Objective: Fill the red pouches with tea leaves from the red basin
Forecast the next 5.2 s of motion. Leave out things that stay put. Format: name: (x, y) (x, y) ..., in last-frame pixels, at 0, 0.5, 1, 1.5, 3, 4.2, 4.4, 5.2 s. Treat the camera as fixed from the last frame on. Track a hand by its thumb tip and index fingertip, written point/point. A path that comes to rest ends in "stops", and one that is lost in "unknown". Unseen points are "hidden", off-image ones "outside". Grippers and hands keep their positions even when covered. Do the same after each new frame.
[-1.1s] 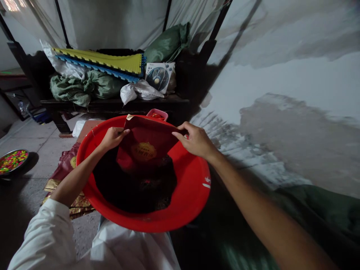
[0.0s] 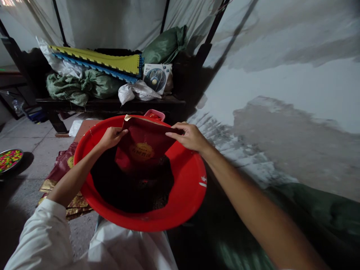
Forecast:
left hand: (129, 131)/(118, 138) (130, 132)/(118, 139) (130, 134)/(119, 140) (130, 131)/(128, 131) (124, 126)/(122, 126) (121, 127)/(118, 128) (122, 129)/(120, 129) (121, 128)/(120, 130)
right hand: (166, 133)/(166, 132) (162, 132)/(163, 132) (154, 130)/(153, 130) (146, 131)/(146, 132) (133, 127)/(131, 125) (130, 124)/(130, 123) (135, 123)/(135, 122) (152, 124)/(150, 123)

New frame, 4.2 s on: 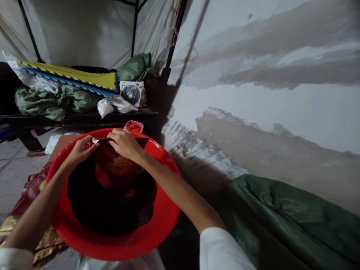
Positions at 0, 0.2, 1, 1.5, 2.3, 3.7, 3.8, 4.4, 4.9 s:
red tea pouch with gold label: (118, 164) (119, 162) (122, 160) (122, 160) (121, 160) (122, 162) (121, 162) (126, 154) (114, 173)
left hand: (99, 144)/(97, 145) (100, 146)/(99, 146) (99, 146)/(99, 147) (104, 149)/(100, 149) (99, 144)/(98, 142) (104, 146)/(102, 148) (103, 146)/(103, 146) (106, 147)/(103, 149) (92, 153)/(86, 156)
right hand: (108, 140)/(108, 140) (113, 140)/(113, 138) (129, 139)/(127, 138) (130, 141)/(129, 138) (130, 140)/(131, 138) (129, 141)/(128, 141) (128, 141)/(128, 141) (140, 130)/(136, 128) (126, 137)/(122, 135)

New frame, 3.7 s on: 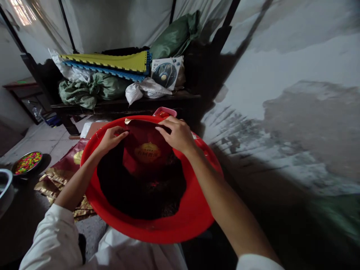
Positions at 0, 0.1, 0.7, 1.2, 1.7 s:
red tea pouch with gold label: (147, 149) (146, 149) (152, 141) (138, 160) (137, 153)
left hand: (129, 132)/(127, 134) (128, 132)/(128, 132) (131, 132)/(128, 135) (116, 138)/(111, 140) (114, 132)/(109, 134)
right hand: (157, 127)/(156, 127) (156, 127)/(156, 127) (172, 114)/(167, 112) (154, 122)/(149, 120) (151, 121)/(149, 122)

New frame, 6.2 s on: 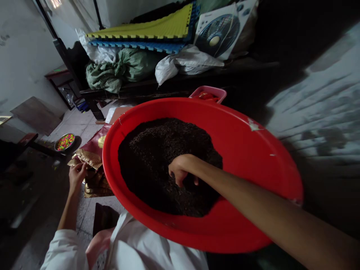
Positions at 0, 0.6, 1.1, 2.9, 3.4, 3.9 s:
red tea pouch with gold label: (92, 150) (93, 148) (95, 142) (148, 147) (157, 161) (157, 160)
left hand: (86, 163)/(85, 165) (88, 155)/(87, 160) (90, 148)/(89, 152) (151, 100)/(148, 88) (158, 201)/(155, 186) (159, 201)/(160, 191)
right hand: (183, 189)/(174, 182) (182, 195)/(172, 183) (183, 187)/(173, 174) (192, 160)/(192, 157) (195, 159)/(201, 158) (196, 159)/(203, 157)

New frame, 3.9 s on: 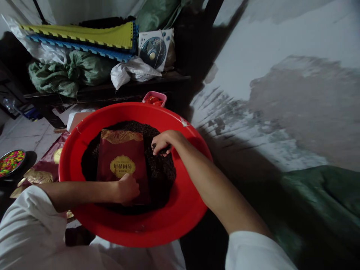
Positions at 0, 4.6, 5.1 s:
red tea pouch with gold label: (123, 167) (105, 157) (103, 157)
left hand: (130, 207)/(130, 196) (136, 156)/(136, 160) (134, 145)/(132, 153)
right hand: (154, 157)/(157, 155) (143, 159)/(144, 162) (139, 147)/(141, 151)

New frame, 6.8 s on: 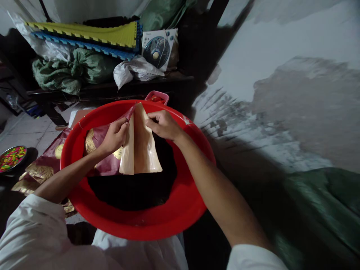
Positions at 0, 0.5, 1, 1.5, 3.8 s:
red tea pouch with gold label: (121, 149) (122, 147) (119, 150) (119, 152) (110, 122)
left hand: (130, 123)/(123, 131) (131, 118)/(122, 130) (129, 128)/(126, 133) (132, 135)/(130, 140) (89, 97)/(97, 102)
right hand: (145, 122)/(157, 127) (144, 113)/(153, 124) unknown

